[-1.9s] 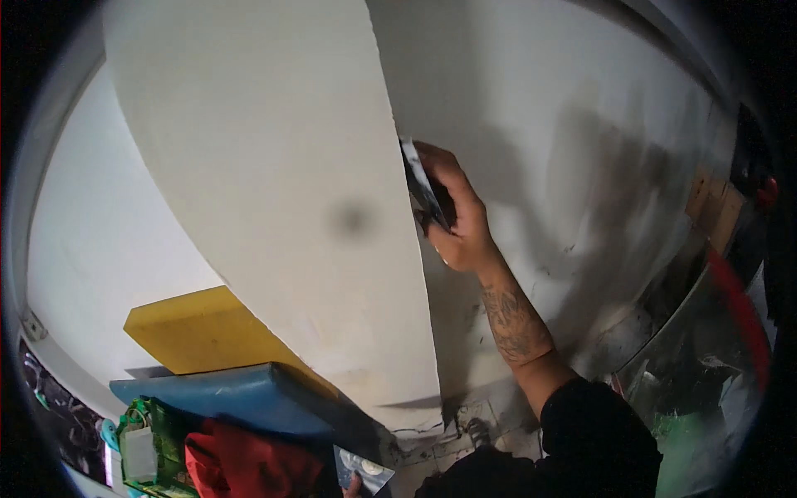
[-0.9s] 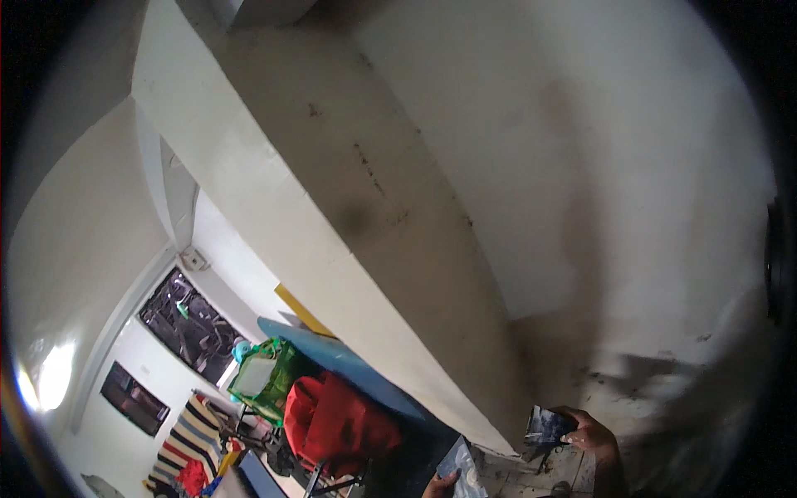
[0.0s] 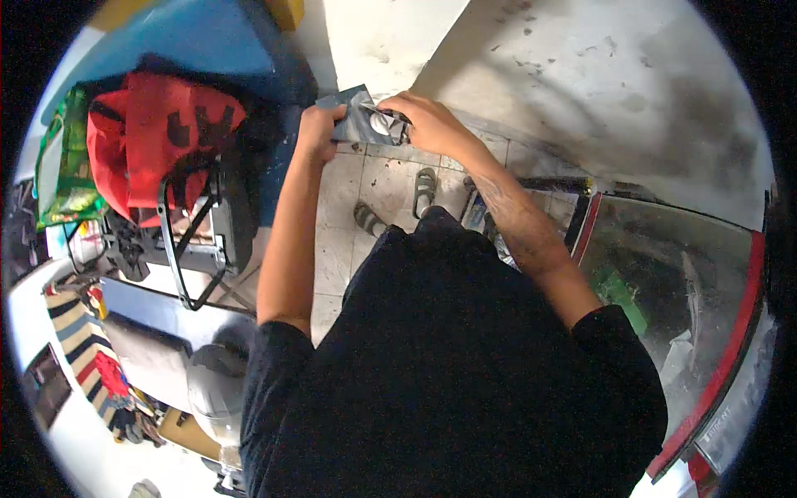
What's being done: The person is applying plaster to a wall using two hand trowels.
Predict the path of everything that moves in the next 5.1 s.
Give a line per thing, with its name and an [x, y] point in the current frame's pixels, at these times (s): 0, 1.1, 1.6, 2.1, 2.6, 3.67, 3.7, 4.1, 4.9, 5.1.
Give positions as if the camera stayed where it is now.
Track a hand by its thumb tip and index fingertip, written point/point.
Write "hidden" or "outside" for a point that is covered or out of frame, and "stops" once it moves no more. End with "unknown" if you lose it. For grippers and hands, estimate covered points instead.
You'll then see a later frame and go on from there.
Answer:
black plastering trowel blade: [391, 127] hidden hidden hidden hidden hidden hidden hidden [489, 141] [493, 105]
blue-grey plastering trowel blade: [350, 116] hidden hidden hidden hidden hidden hidden [318, 257] [422, 85] [361, 111]
left hand: [344, 97]/[350, 97] [302, 223]/[294, 217] [302, 205]/[298, 203] [308, 201]/[305, 199] [311, 202]/[309, 199] [318, 233]/[320, 229] [319, 234]/[321, 230] [310, 241]/[304, 235] [408, 84]/[405, 63] [346, 113]/[346, 81]

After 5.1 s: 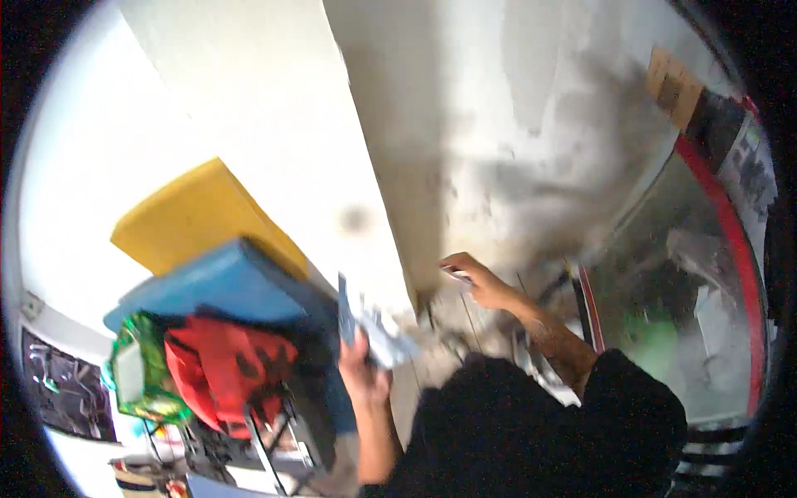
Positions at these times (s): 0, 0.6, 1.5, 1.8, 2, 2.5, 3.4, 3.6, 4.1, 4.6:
black plastering trowel blade: [457, 275] outside outside [352, 78] [363, 103] [387, 165] [435, 301] [451, 142] outside outside
blue-grey plastering trowel blade: [370, 327] [325, 383] [345, 374] [356, 374] [362, 374] [377, 352] [373, 305] [349, 339] [355, 343] [347, 354]
left hand: [361, 333]/[355, 312] [329, 396]/[328, 387] [340, 380]/[340, 370] [349, 382]/[346, 373] [356, 383]/[351, 373] [370, 357]/[365, 348] [368, 310]/[353, 292] [347, 346]/[335, 331] [349, 362]/[349, 350] [343, 368]/[354, 361]

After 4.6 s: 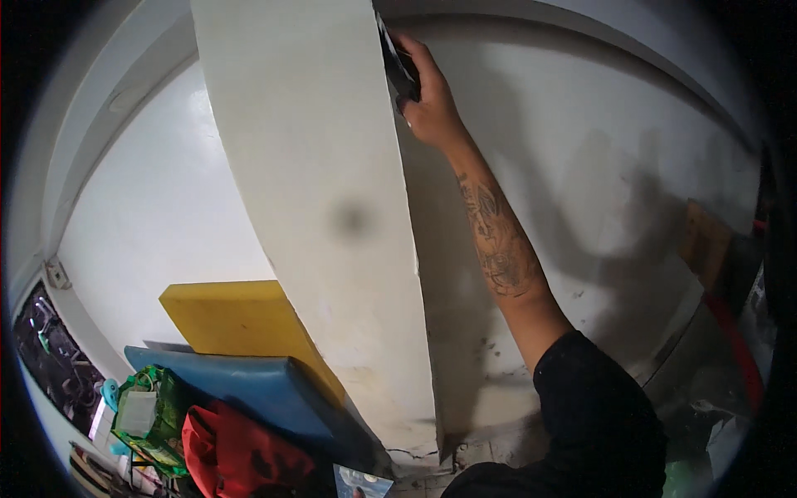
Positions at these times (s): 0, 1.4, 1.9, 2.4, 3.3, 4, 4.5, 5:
black plastering trowel blade: [398, 65] [473, 417] [480, 462] [502, 384] [582, 160] [404, 26] [437, 137] [453, 256]
blue-grey plastering trowel blade: [361, 483] [409, 441] [407, 465] [434, 448] [471, 430] [457, 445] [446, 445] [452, 453]
left hand: [354, 494]/[366, 490] [408, 444]/[398, 434] [405, 471]/[393, 454] [432, 450]/[425, 439] [469, 436]/[480, 428] [448, 446]/[462, 435] [441, 451]/[451, 442] [439, 463]/[451, 456]
right hand: [405, 92]/[392, 33] [483, 438]/[482, 402] [485, 468]/[474, 447] [519, 390]/[508, 385] [587, 197]/[572, 118] [454, 45]/[377, 13] [474, 172]/[410, 116] [458, 279]/[434, 239]

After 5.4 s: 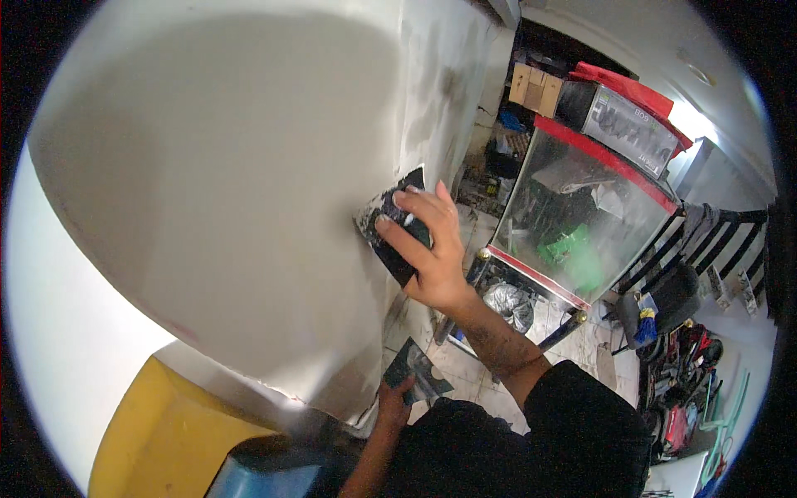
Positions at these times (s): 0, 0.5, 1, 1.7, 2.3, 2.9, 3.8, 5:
black plastering trowel blade: [396, 224] [481, 304] [459, 293] outside outside [343, 141] [399, 284] outside
blue-grey plastering trowel blade: [416, 372] [414, 330] [436, 323] [386, 406] [368, 443] [378, 459] [401, 419] [429, 351]
left hand: [417, 377]/[402, 359] [421, 342]/[408, 326] [435, 326]/[417, 316] outside [333, 484]/[316, 482] [380, 462]/[360, 462] [408, 422]/[384, 419] [435, 349]/[421, 347]
right hand: [392, 248]/[381, 222] [482, 328]/[490, 290] [458, 301]/[457, 275] unknown

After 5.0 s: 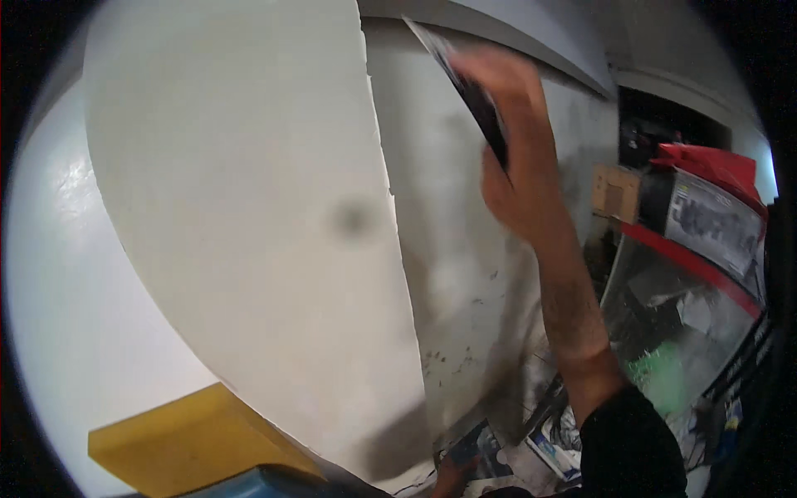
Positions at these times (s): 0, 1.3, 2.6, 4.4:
black plastering trowel blade: [467, 90] [424, 265] [511, 434] [350, 60]
blue-grey plastering trowel blade: [477, 453] [449, 477] [460, 435] outside
left hand: [482, 454]/[473, 448] [451, 484]/[445, 467] [464, 440]/[450, 434] outside
right hand: [487, 128]/[455, 61] [442, 297]/[404, 250] [515, 455]/[516, 422] [355, 99]/[356, 24]

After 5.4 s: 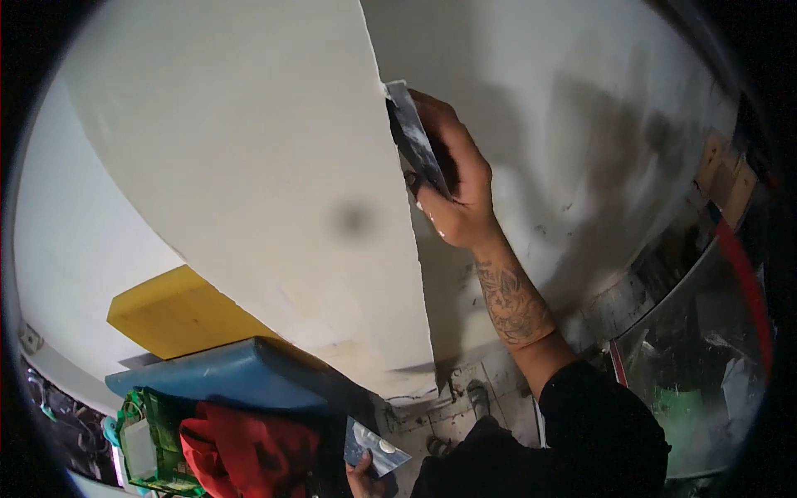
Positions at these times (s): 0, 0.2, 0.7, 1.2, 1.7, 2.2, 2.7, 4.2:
black plastering trowel blade: [415, 137] [425, 191] [436, 258] [435, 299] [462, 331] [483, 392] [505, 362] [564, 361]
blue-grey plastering trowel blade: [374, 448] [373, 451] [370, 450] [371, 452] [392, 441] [436, 378] [444, 392] [467, 380]
left hand: [368, 453]/[361, 440] [368, 456]/[361, 442] [366, 456]/[358, 443] [367, 455]/[359, 442] [392, 443]/[384, 429] [438, 383]/[426, 369] [442, 398]/[426, 381] [468, 388]/[467, 363]
right hand: [426, 176]/[404, 102] [429, 214]/[415, 160] [426, 266]/[422, 241] [427, 310]/[427, 294] [468, 349]/[460, 339] [485, 415]/[482, 378] [510, 382]/[512, 343] [563, 378]/[593, 353]

